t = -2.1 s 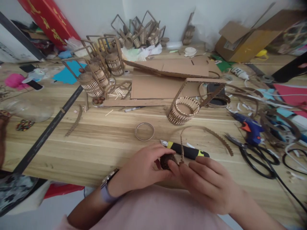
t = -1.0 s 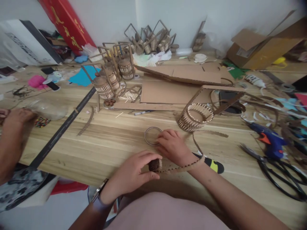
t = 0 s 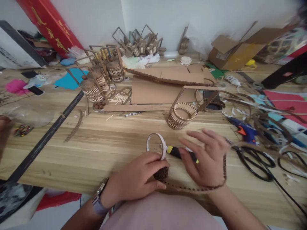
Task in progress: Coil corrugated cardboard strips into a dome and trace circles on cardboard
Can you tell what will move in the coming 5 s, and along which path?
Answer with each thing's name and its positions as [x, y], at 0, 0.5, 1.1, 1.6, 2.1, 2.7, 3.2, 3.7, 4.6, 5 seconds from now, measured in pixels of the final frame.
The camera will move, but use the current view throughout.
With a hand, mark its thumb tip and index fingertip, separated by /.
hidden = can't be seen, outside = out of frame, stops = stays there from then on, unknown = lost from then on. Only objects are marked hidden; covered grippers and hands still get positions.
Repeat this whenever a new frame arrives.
coiled corrugated cardboard strip: [162, 173] [160, 170] [163, 169] [165, 168] [160, 160] [167, 159] [167, 161] [167, 162] [168, 164] [167, 159]
thin roll of white tape: [156, 146] [155, 145] [155, 142] [157, 143] [152, 137] [149, 140] stops
left hand: [167, 187]/[171, 168] [165, 180]/[168, 164] [167, 180]/[169, 164] [171, 183]/[170, 166] [161, 164]/[166, 152] [179, 173]/[172, 150] [180, 173]/[175, 153] [177, 172]/[174, 153] [176, 172]/[176, 155] [173, 166]/[173, 150]
right hand: [184, 145]/[183, 136] [173, 147]/[172, 148] [172, 152]/[163, 152] [174, 143]/[171, 146] unknown

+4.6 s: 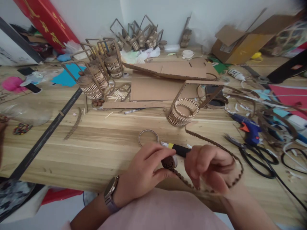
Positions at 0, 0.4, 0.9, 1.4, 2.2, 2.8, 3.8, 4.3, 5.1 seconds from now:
coiled corrugated cardboard strip: [169, 162] [167, 158] [168, 158] [170, 161] [168, 161] [170, 163] [168, 155] [168, 153] [175, 173]
small piece of white tape: [175, 160] [172, 153] [174, 155] [175, 156] [174, 156] hidden hidden hidden hidden
left hand: [177, 171]/[177, 153] [174, 164]/[173, 149] [176, 166]/[174, 149] [178, 169]/[175, 150] [175, 167]/[174, 151] [174, 169]/[176, 154] [168, 161]/[164, 154] [171, 156]/[170, 154] [182, 173]/[178, 175]
right hand: [207, 180]/[196, 170] [175, 162]/[172, 161] [181, 162]/[172, 162] unknown

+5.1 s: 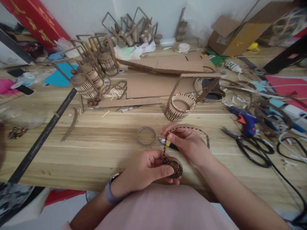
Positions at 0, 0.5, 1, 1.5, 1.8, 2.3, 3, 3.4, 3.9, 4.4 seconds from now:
coiled corrugated cardboard strip: [173, 168] [171, 167] [168, 160] [166, 159] [166, 157] [165, 155] [165, 161] [158, 153] [166, 166] [169, 167]
left hand: [179, 168]/[175, 170] [176, 168]/[175, 168] [173, 162]/[172, 162] [169, 157]/[171, 156] [168, 155]/[171, 156] [169, 153]/[166, 151] [174, 167]/[166, 159] [166, 163]/[154, 152] [171, 183]/[163, 171] [171, 178]/[169, 169]
right hand: [164, 134]/[164, 135] [176, 136]/[173, 135] [180, 146]/[179, 144] [179, 153]/[179, 152] [177, 158]/[175, 158] [170, 168]/[173, 155] [175, 168]/[169, 168] [176, 169]/[175, 148] [179, 154]/[176, 157] [176, 157]/[176, 159]

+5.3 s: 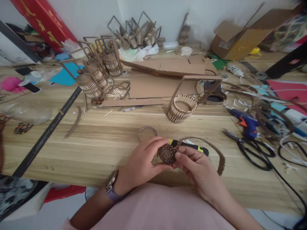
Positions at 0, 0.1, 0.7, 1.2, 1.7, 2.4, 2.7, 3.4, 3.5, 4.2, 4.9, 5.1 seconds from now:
coiled corrugated cardboard strip: [167, 155] [166, 156] [167, 160] [165, 165] [164, 169] [161, 147] [140, 149] [146, 166] [151, 166] [166, 160] stops
thin roll of white tape: [148, 134] [148, 134] [148, 134] [148, 134] [148, 134] [148, 134] [148, 134] [157, 143] [160, 145] [158, 140] [154, 134] [155, 136]
left hand: [175, 168]/[171, 141] [174, 169]/[171, 145] [173, 182]/[174, 148] [169, 184]/[177, 155] [163, 179]/[174, 163] [163, 154]/[161, 138] [143, 155]/[143, 143] [149, 185]/[152, 158] [156, 187]/[159, 158] [172, 174]/[172, 151] [173, 171]/[172, 153] [173, 174]/[172, 155]
right hand: [174, 153]/[172, 156] [171, 154]/[170, 159] [173, 157]/[173, 164] [171, 161]/[173, 166] [167, 168]/[174, 173] [161, 154]/[163, 153] [159, 148]/[154, 147] [168, 143]/[168, 148] [170, 140]/[168, 144] [172, 140]/[169, 140] [182, 130]/[175, 123] [181, 130]/[172, 122]

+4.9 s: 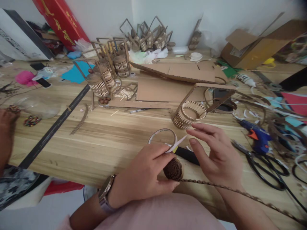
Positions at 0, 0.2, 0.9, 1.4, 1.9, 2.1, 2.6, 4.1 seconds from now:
coiled corrugated cardboard strip: [173, 169] [173, 171] [175, 170] [168, 158] [169, 157] [169, 159] [172, 162] [171, 163]
thin roll of white tape: [162, 140] [163, 142] [163, 143] [150, 127] [152, 134] stops
small piece of white tape: hidden hidden [175, 147] [191, 147] [182, 155] [181, 156] [180, 155] [175, 163]
left hand: [179, 181]/[179, 161] [180, 184]/[179, 163] [180, 183]/[179, 160] [168, 166]/[170, 147] [170, 166]/[174, 147] [170, 167]/[174, 150] [174, 170]/[178, 154] [167, 166]/[177, 153]
right hand: [191, 138]/[184, 131] [190, 138]/[182, 130] [183, 138]/[182, 141] [190, 151]/[190, 148] [183, 157]/[182, 153] [181, 158]/[181, 154] [179, 155]/[179, 153] [177, 162]/[174, 161]

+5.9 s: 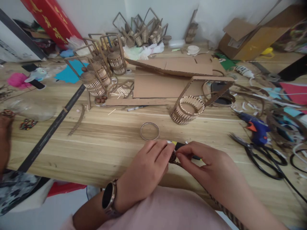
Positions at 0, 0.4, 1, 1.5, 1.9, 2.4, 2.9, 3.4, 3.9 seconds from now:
coiled corrugated cardboard strip: [172, 158] [174, 159] [175, 160] [175, 161] [176, 163] [175, 160] [176, 162] [173, 162] [174, 164]
left hand: [167, 157]/[176, 145] [171, 159]/[176, 147] [171, 159]/[177, 149] [170, 159]/[178, 149] [172, 160]/[178, 149] [170, 160]/[178, 149] stops

